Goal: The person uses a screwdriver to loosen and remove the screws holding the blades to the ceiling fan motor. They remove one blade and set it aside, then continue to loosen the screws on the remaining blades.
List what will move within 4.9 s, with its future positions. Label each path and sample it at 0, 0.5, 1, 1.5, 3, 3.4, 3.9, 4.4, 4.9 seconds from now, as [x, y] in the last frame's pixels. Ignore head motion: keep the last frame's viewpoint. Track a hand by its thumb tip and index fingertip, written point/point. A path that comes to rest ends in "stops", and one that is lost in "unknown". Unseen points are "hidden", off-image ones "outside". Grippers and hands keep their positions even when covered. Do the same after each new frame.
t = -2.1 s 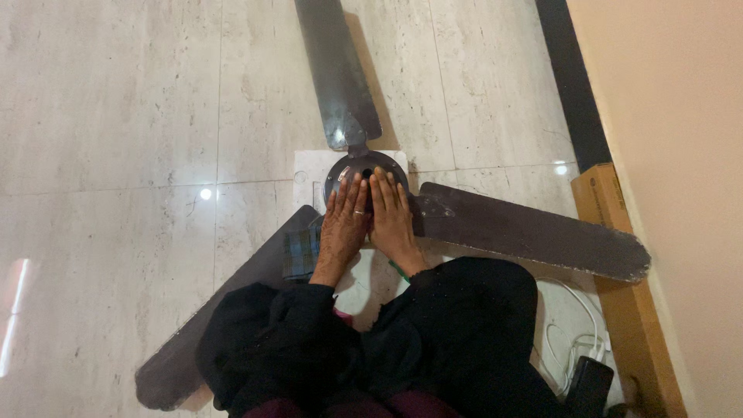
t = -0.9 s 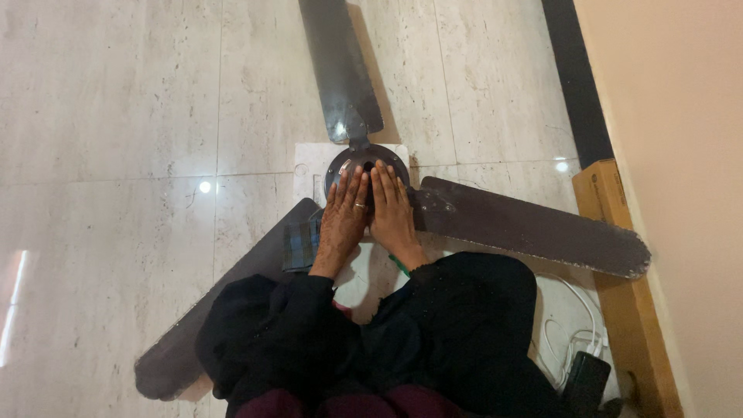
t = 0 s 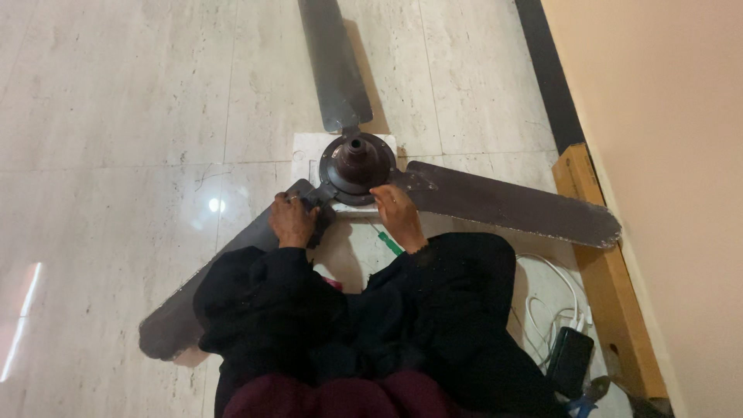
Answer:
green-handled screwdriver: [388, 242] [386, 242] [379, 228] [396, 161] [388, 157] [389, 157] [386, 163] [390, 165] [396, 164]
left hand: [316, 211]/[296, 194] [319, 214]/[306, 193] [365, 236]/[368, 222] [360, 188]/[363, 174] [369, 196]/[372, 181] stops
right hand: [378, 200]/[374, 189] [396, 259]/[401, 238] [385, 228]/[389, 219] [396, 165]/[402, 151] [387, 161]/[385, 147] [385, 170]/[385, 163] [382, 171]/[392, 162] [384, 167]/[399, 166] [391, 162]/[405, 178]

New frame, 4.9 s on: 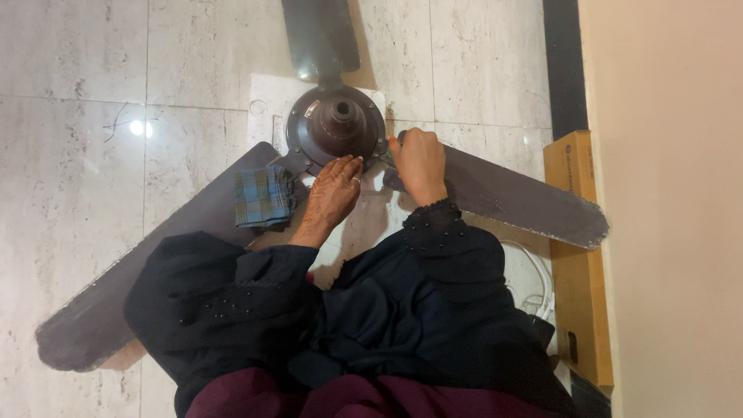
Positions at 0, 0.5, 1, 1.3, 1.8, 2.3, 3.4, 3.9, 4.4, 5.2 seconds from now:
right hand: [388, 136]/[403, 158] [398, 124]/[411, 142] [391, 131]/[404, 129] [386, 133]/[401, 131] [384, 135]/[392, 128] [396, 131]/[394, 123] [380, 131]/[393, 122] [380, 129]/[385, 122] [384, 130]/[389, 124] [379, 144]/[380, 133]

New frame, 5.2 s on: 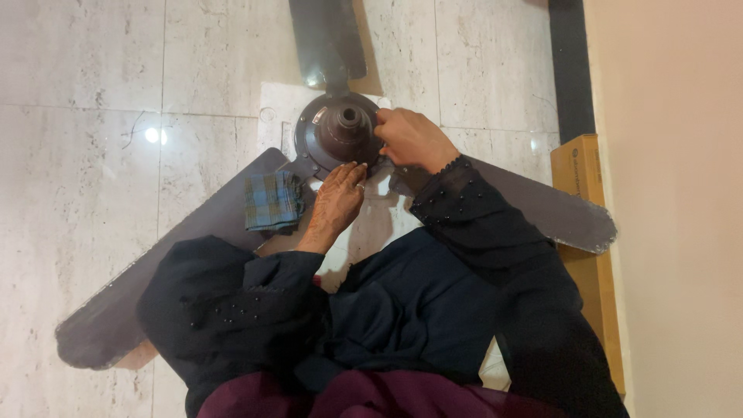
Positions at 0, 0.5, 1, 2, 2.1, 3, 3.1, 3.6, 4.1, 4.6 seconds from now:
right hand: [384, 150]/[385, 139] [389, 135]/[395, 135] [375, 142]/[387, 122] [399, 130]/[390, 116] [410, 129]/[391, 110] [409, 128]/[411, 119] [409, 124]/[414, 117] [406, 122]/[412, 114] [396, 124]/[399, 117] [392, 125]/[396, 120]

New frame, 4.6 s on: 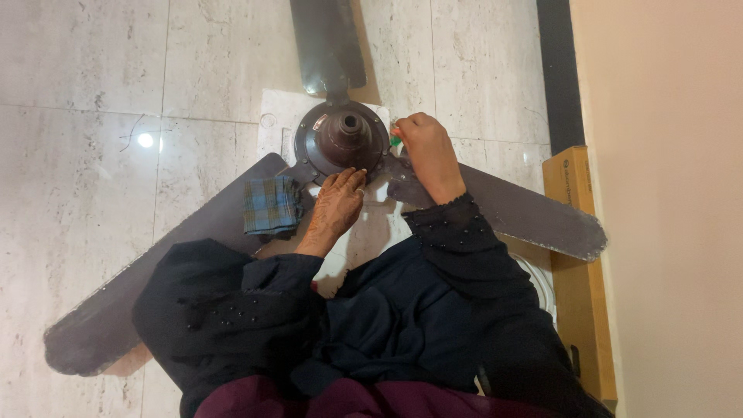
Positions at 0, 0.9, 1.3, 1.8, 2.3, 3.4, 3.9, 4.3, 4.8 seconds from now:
right hand: [395, 132]/[399, 127] [394, 130]/[395, 124] [404, 135]/[398, 125] [403, 140]/[407, 133] [403, 137]/[418, 122] [405, 135]/[414, 123] [400, 135]/[415, 125] [405, 135]/[412, 117] [403, 134]/[416, 118]

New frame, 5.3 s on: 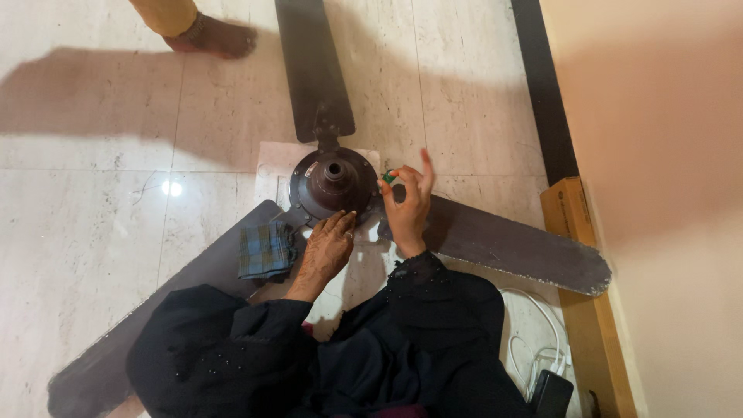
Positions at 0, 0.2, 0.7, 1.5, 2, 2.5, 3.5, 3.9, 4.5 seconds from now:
right hand: [381, 181]/[393, 174] [385, 178]/[395, 169] [379, 179]/[396, 172] [374, 184]/[395, 170] [386, 181]/[399, 164] [390, 175]/[406, 160] [383, 180]/[391, 165] stops

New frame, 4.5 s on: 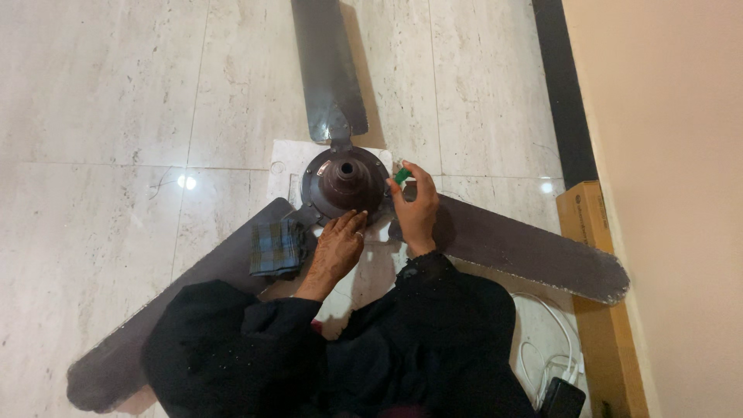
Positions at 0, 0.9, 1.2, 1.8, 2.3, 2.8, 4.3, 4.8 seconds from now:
green-handled screwdriver: [401, 178] [400, 180] [403, 178] [403, 177] [400, 178] [400, 175] [407, 180] [417, 181]
right hand: [389, 181]/[405, 162] [396, 178]/[410, 172] [401, 179]/[408, 163] [396, 179]/[405, 166] [403, 177]/[405, 160] [398, 178]/[404, 164] [402, 180]/[408, 163] [394, 190]/[399, 180]

